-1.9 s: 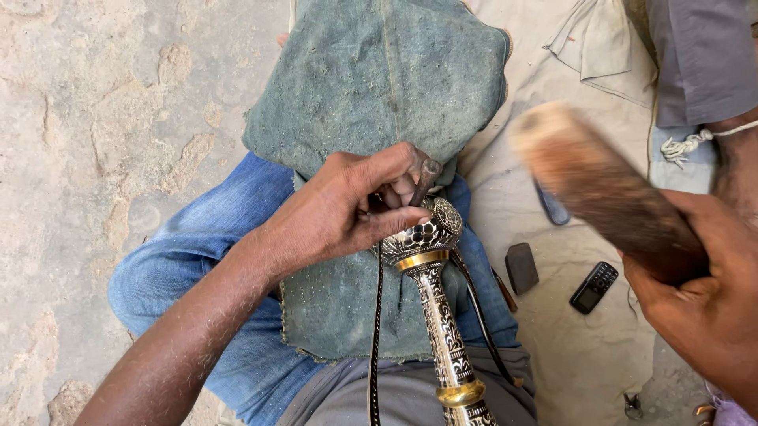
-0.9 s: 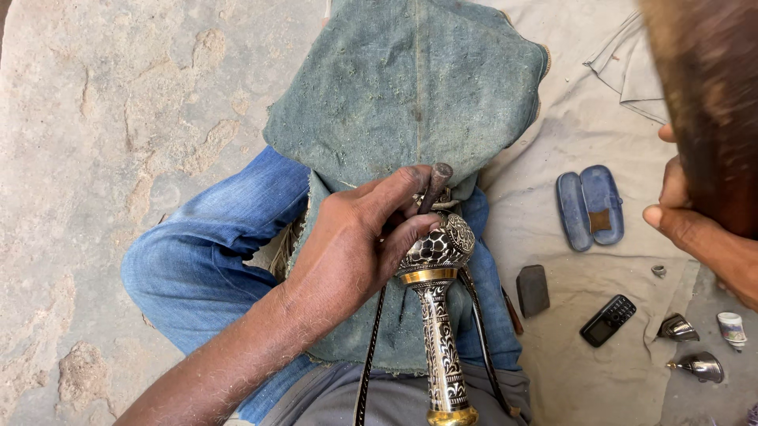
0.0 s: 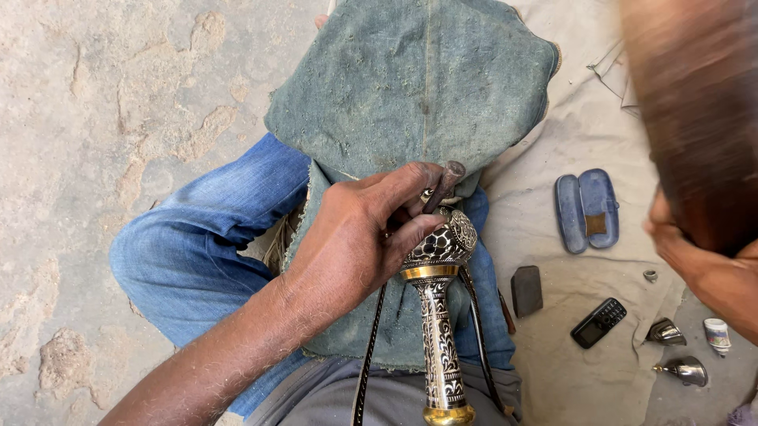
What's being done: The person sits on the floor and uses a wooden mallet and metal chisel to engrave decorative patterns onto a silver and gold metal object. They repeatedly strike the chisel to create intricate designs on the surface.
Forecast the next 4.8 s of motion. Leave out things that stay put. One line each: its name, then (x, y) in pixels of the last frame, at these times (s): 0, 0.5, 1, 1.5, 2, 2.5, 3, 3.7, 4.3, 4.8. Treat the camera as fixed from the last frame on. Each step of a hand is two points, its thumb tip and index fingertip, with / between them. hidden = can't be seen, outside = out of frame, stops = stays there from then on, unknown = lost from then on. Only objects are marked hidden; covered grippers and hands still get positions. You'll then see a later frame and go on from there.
wooden mallet stick: (699, 118) (594, 194) (706, 130) (733, 191) (746, 166) (619, 205) (629, 193) (628, 187) (629, 203) (560, 252)
metal chisel: (443, 187) (443, 192) (442, 191) (448, 192) (450, 194) (451, 199) (453, 197) (454, 197) (458, 199) (445, 145)
left hand: (439, 227)/(440, 177) (437, 226)/(445, 175) (439, 226)/(442, 180) (441, 227)/(446, 174) (443, 227)/(450, 178) (442, 230)/(448, 189) (442, 230)/(452, 184) (440, 227)/(455, 184) (445, 227)/(455, 185) (443, 195)/(445, 144)
right hand: (667, 230)/(641, 199) (674, 246)/(650, 200) (660, 237)/(662, 205) (667, 236)/(680, 199) (658, 218)/(656, 219) (656, 250)/(664, 233) (670, 241)/(661, 214) (687, 257)/(673, 209) (677, 257)/(686, 220) (628, 316)/(633, 255)

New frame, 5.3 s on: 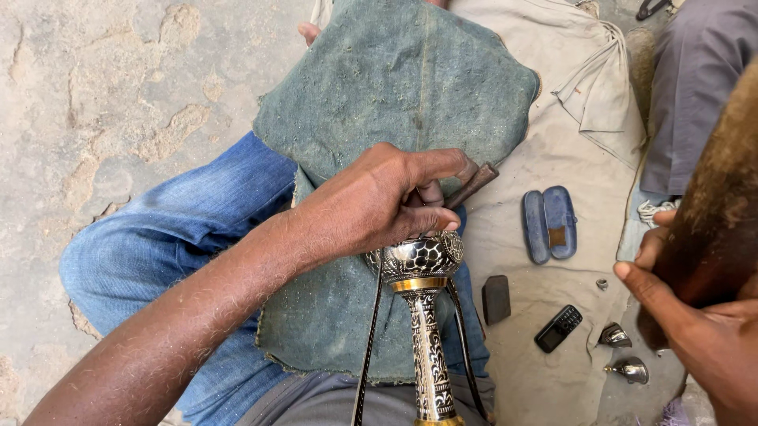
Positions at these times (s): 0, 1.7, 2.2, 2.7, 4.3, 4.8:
metal chisel: (470, 187) (337, 326) (295, 380) (308, 318) hidden hidden
left hand: (454, 224)/(463, 174) (368, 349)/(348, 334) (302, 376)/(298, 361) (336, 335)/(318, 319) (412, 131)/(434, 96) (368, 167)/(396, 123)
right hand: (631, 268)/(661, 231) (503, 279)/(502, 267) unknown

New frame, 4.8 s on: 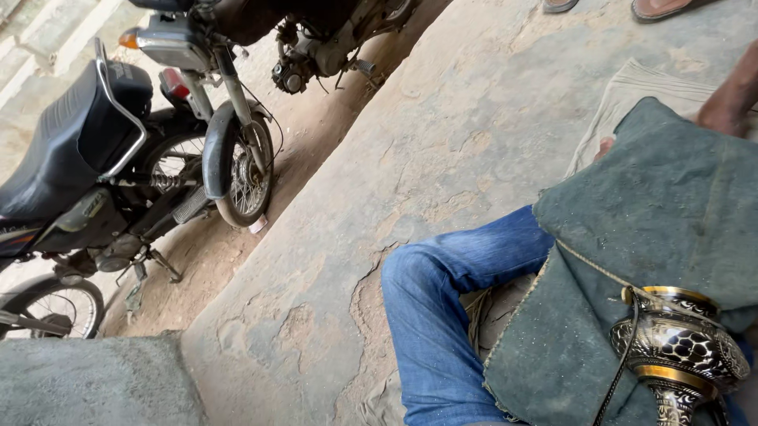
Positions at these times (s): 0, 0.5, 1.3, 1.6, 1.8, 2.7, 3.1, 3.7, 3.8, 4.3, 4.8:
left hand: (664, 259)/(705, 229) (597, 346)/(649, 313) outside outside outside outside outside outside outside outside outside

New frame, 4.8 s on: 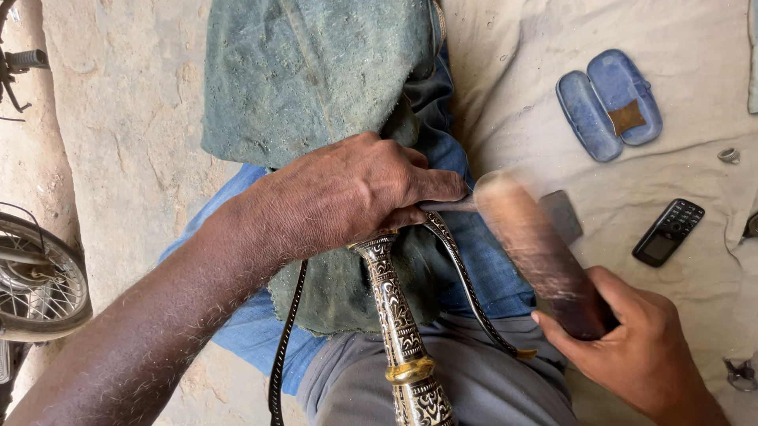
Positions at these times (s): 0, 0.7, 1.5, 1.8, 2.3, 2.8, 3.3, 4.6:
wooden mallet stick: (544, 256) (602, 243) (553, 229) (628, 215) (551, 230) (583, 223) (651, 217) (543, 232)
metal chisel: (448, 206) (444, 185) (450, 197) stops
left hand: (436, 223)/(476, 187) (434, 212)/(442, 178) (434, 221)/(459, 182) (433, 218)/(460, 175) (434, 217)/(461, 176) stops
right hand: (539, 313)/(574, 289) (559, 310)/(576, 280) (567, 296)/(604, 273) (565, 286)/(595, 264) (566, 279)/(597, 260) (561, 284)/(594, 265) (565, 280)/(592, 273) (550, 279)/(576, 269)

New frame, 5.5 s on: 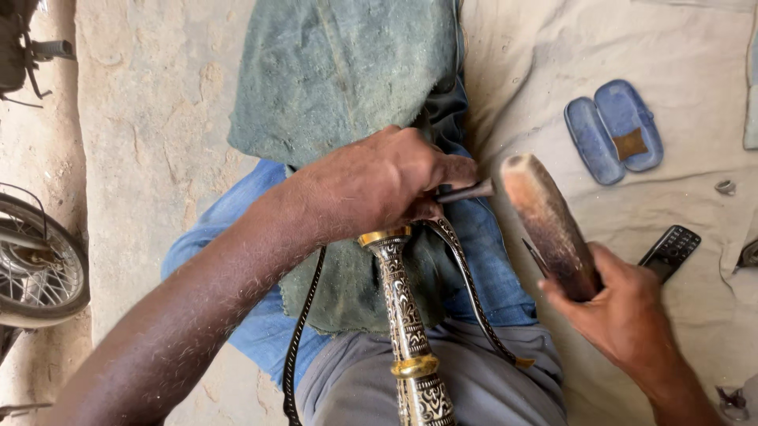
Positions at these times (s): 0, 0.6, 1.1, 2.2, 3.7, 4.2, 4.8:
wooden mallet stick: (548, 228) (643, 224) (688, 296) (683, 321) (712, 324) (600, 281) (618, 239)
metal chisel: (464, 193) (365, 208) (399, 230) (394, 233) (394, 236) (392, 237) (316, 152)
left hand: (451, 212)/(478, 174) (358, 235)/(365, 199) (367, 236)/(398, 216) (368, 250)/(401, 216) (375, 250)/(409, 225) (375, 247)/(405, 219) (336, 188)/(315, 159)
right hand: (552, 280)/(571, 268) (558, 294)/(595, 250) (557, 338)/(583, 316) (557, 330)/(593, 314) (559, 341)/(595, 332) (596, 349)/(633, 320) (522, 268)/(530, 241)

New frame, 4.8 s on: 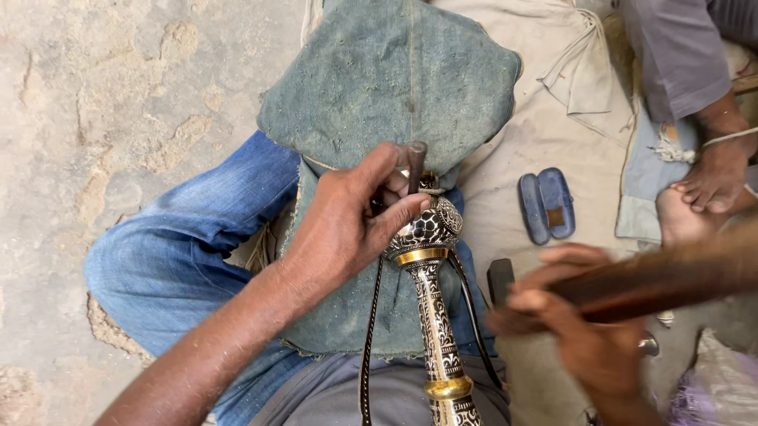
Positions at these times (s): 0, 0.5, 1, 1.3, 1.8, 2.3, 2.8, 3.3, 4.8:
wooden mallet stick: (628, 288) (560, 145) (503, 152) (488, 108) (530, 175) (549, 194) (556, 170) (587, 170) (552, 176)
metal chisel: (415, 168) (411, 174) (407, 179) (406, 182) (410, 192) (418, 188) (423, 190) (429, 191) (443, 168)
left hand: (426, 206)/(408, 174) (425, 208)/(413, 160) (420, 211)/(407, 168) (417, 215)/(405, 175) (418, 217)/(408, 185) (424, 221)/(421, 178) (425, 222)/(423, 180) (428, 223)/(431, 176) (439, 206)/(447, 159)
right hand: (541, 303)/(555, 281) (626, 204)/(620, 155) (592, 195)/(580, 118) (579, 202)/(562, 120) (591, 198)/(570, 134) (596, 225)/(597, 173) (582, 239)/(586, 214) (610, 244)/(599, 213) (626, 230)/(613, 178)

